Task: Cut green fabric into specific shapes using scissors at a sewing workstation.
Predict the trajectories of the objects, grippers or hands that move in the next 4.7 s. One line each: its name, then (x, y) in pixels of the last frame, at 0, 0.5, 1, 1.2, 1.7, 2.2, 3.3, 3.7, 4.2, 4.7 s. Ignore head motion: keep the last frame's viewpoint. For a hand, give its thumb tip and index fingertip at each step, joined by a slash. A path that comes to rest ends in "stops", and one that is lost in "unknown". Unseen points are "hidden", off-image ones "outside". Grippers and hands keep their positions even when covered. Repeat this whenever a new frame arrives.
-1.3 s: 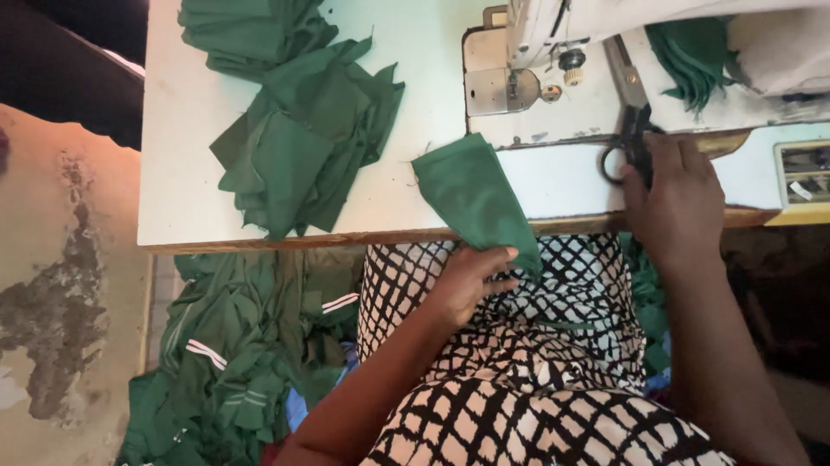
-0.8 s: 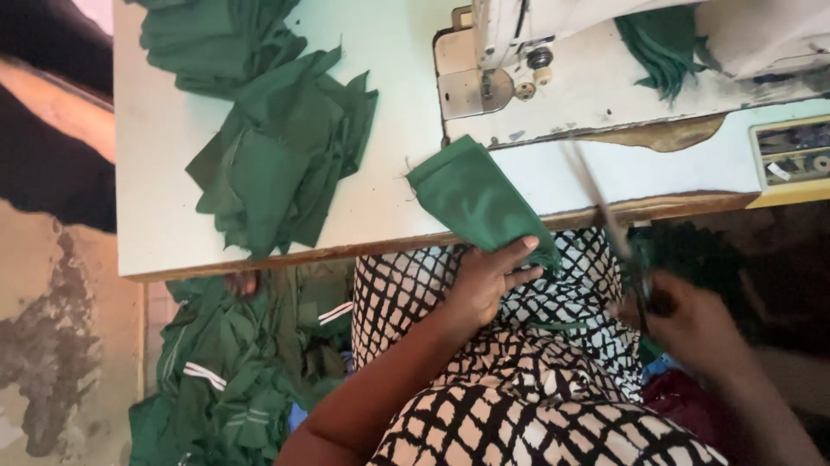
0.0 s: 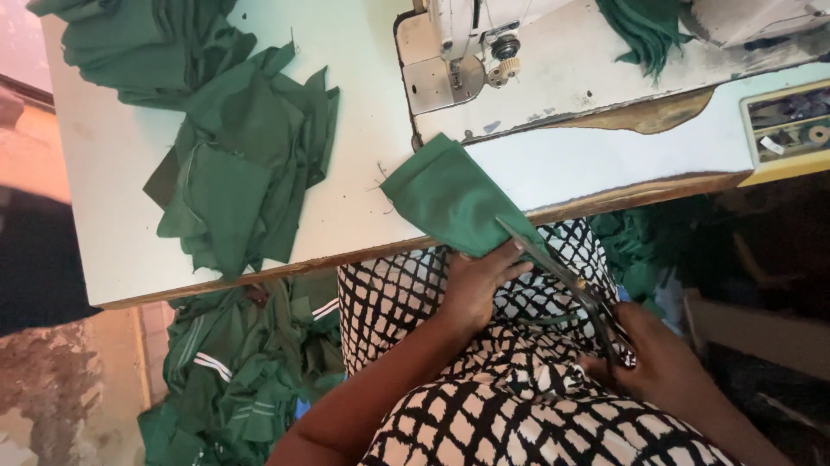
black-handled metal scissors: (580, 287) (577, 284) (578, 295) (575, 278) (598, 288) (589, 318) (569, 311) (571, 306) (560, 304) (551, 291)
folded green fabric piece: (456, 202) (467, 207) (479, 208) (482, 214) (480, 216) (476, 228) (510, 246) (522, 252) (534, 259) (531, 250)
left hand: (519, 244)/(510, 224) (530, 257)/(520, 235) (536, 261)/(528, 234) (543, 263)/(534, 239) (528, 270)/(522, 247) (485, 256)/(480, 237) (515, 281)/(519, 260) (504, 250)/(523, 265) (517, 268)/(532, 255) (514, 262)/(528, 252)
right hand: (579, 361)/(609, 335) (567, 358)/(601, 332) (580, 347)/(596, 349) (556, 334)/(579, 312) (621, 342)/(596, 309) (612, 377)/(591, 342) (581, 363)/(570, 339) (571, 344)/(568, 315) (578, 307)/(562, 343) (541, 333)/(542, 317)

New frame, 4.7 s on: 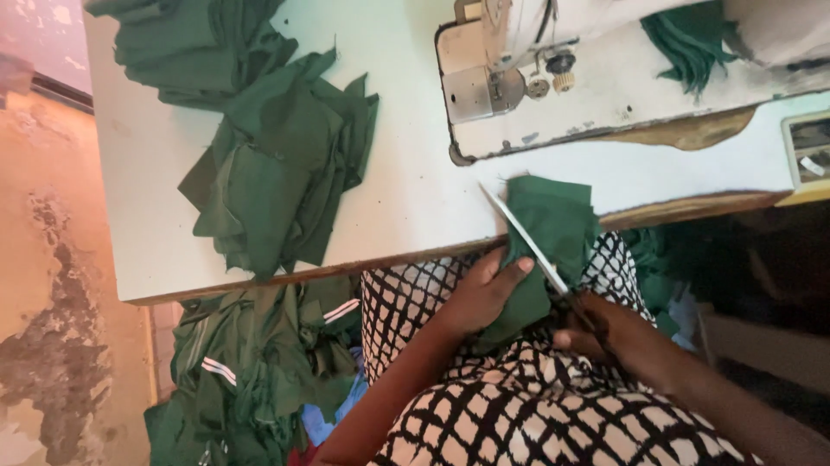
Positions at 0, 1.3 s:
black-handled metal scissors: (563, 290) (606, 134)
folded green fabric piece: (545, 249) (671, 39)
left hand: (528, 259)/(541, 251) (670, 24)/outside
right hand: (552, 332)/(552, 317) (701, 38)/(683, 78)

